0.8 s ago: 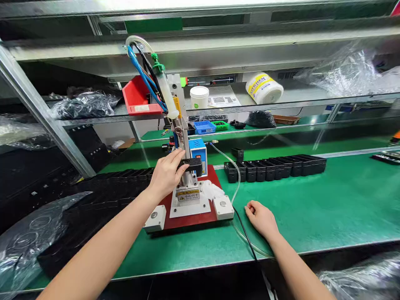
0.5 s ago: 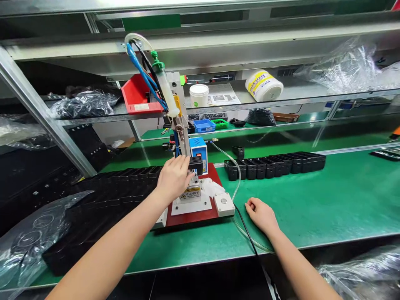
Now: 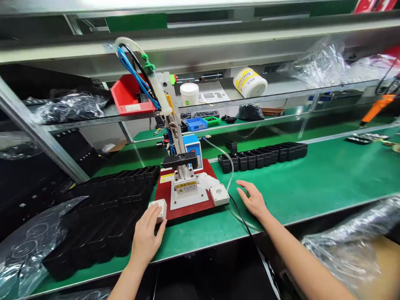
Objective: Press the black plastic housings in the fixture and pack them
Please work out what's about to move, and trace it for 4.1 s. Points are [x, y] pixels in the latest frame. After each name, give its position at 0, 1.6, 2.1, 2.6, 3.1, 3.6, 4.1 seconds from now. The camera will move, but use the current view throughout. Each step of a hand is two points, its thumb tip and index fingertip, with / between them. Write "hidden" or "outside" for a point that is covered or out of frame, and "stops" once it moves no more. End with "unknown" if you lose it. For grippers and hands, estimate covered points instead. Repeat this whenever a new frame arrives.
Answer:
black rectangular plastic housing: hidden hidden hidden [317, 231] [196, 244] [198, 247] [203, 247]

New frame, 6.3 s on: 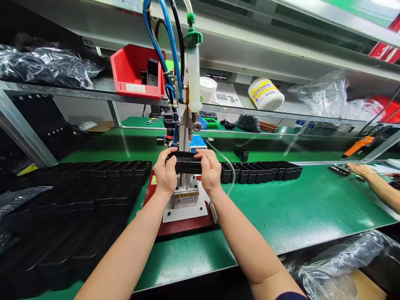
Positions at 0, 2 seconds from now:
right hand: [204, 157]/[195, 160] [205, 153]/[197, 153]

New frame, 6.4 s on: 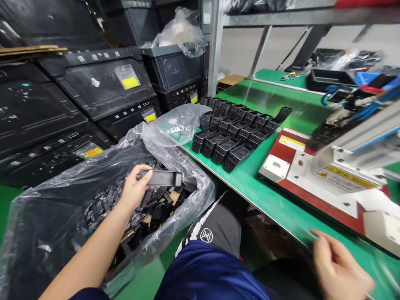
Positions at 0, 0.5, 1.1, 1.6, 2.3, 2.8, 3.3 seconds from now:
black plastic insert bracket: [161, 178] [273, 248] [272, 252] [267, 247] [268, 245] [264, 245] [257, 231]
left hand: [153, 172]/[152, 171] [291, 252]/[288, 231] [294, 254]/[280, 238] [274, 221]/[267, 209] [260, 218]/[252, 224] [253, 227]/[250, 238] [249, 245]/[248, 255]
right hand: [306, 236]/[302, 231] [297, 245]/[263, 239] [290, 249]/[271, 267] [284, 249]/[266, 266] [291, 251]/[277, 279] [296, 255]/[274, 281] [293, 258]/[267, 263]

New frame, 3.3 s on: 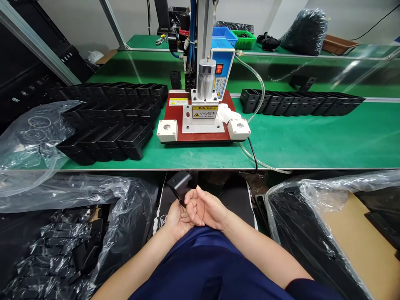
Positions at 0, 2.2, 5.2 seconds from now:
black plastic insert bracket: [179, 185] [201, 200] [209, 64]
right hand: [197, 184]/[186, 202] [200, 227]/[202, 184] [280, 140]/[279, 143]

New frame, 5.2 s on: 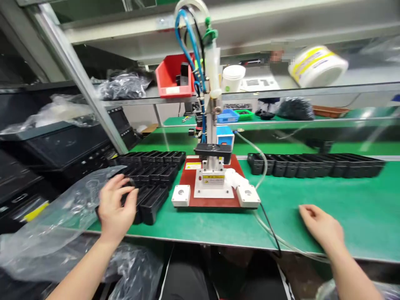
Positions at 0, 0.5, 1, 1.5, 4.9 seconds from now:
black plastic insert bracket: [214, 152] [224, 151] [225, 152] [215, 152] [215, 152]
left hand: [150, 188]/[150, 185] [218, 149]/[219, 146] [219, 167]/[222, 149] [186, 209]/[190, 195] unknown
right hand: [301, 208]/[302, 212] [306, 207]/[304, 212] [309, 208]/[306, 212] [255, 207]/[251, 194] unknown

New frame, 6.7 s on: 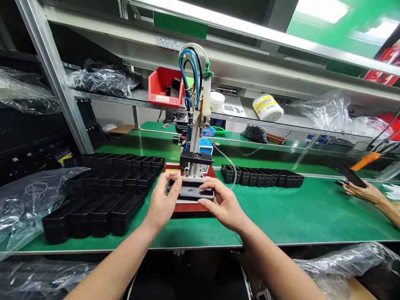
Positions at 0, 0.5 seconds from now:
black rectangular plastic housing: [191, 189] [200, 152]
left hand: [179, 181]/[179, 175] [190, 144]/[193, 147]
right hand: [201, 198]/[202, 188] [206, 155]/[204, 147]

